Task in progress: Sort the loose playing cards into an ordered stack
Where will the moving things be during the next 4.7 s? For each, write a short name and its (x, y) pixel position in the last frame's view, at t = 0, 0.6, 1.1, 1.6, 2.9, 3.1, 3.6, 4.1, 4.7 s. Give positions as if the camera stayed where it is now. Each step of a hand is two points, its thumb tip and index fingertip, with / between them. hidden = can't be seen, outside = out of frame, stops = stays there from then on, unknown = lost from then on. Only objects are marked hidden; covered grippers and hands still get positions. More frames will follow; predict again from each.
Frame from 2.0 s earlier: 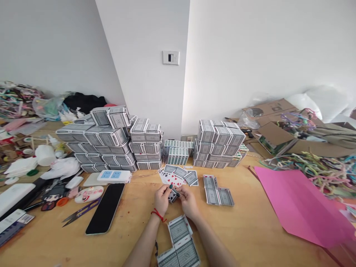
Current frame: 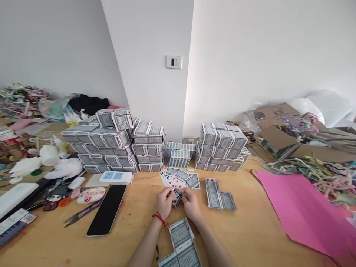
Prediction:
folded black-suit playing cards: (176, 198) (175, 197) (175, 198) (178, 197) (180, 193) (180, 194) (183, 195) (181, 193) (182, 191)
left hand: (175, 192)/(177, 192) (174, 191)/(175, 195) (173, 189)/(173, 196) (175, 189)/(174, 195) (175, 189)/(179, 185) (175, 189)/(178, 185) (178, 190)/(181, 188) (170, 188)/(171, 185) (178, 192)/(178, 192)
right hand: (180, 196)/(178, 194) (181, 199)/(177, 197) (179, 196)/(176, 195) (183, 191)/(182, 190) (184, 190)/(180, 186) (185, 189)/(180, 187) (186, 187)/(178, 189) (185, 186)/(175, 192) (185, 188)/(184, 188)

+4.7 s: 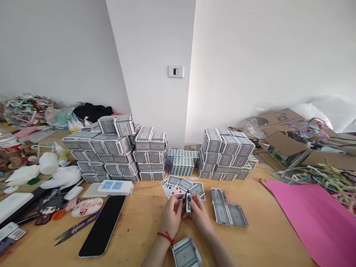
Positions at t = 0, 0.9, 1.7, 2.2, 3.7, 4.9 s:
left hand: (182, 203)/(182, 204) (185, 214)/(187, 212) (183, 211)/(185, 194) (183, 213)/(184, 196) (185, 210)/(186, 197) (194, 217)/(189, 196)
right hand: (190, 199)/(189, 199) (190, 199)/(185, 195) (190, 199)/(189, 191) (189, 200)/(188, 192) (186, 205)/(189, 197) (188, 202)/(188, 202)

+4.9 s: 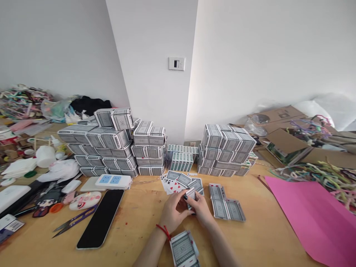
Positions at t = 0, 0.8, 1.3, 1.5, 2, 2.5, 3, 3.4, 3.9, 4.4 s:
left hand: (192, 212)/(187, 192) (184, 198)/(186, 197) (181, 199)/(182, 200) (181, 198)/(184, 197) (179, 197)/(182, 198) (182, 206)/(181, 205) (184, 206)/(178, 199) (184, 208)/(184, 190) stops
right hand: (187, 197)/(187, 198) (186, 198)/(187, 188) (182, 206)/(187, 186) (182, 206)/(186, 188) (181, 208)/(186, 187) (184, 209)/(187, 185) (188, 201)/(190, 182) (188, 201)/(192, 179) (188, 201)/(191, 180) (190, 195)/(186, 185)

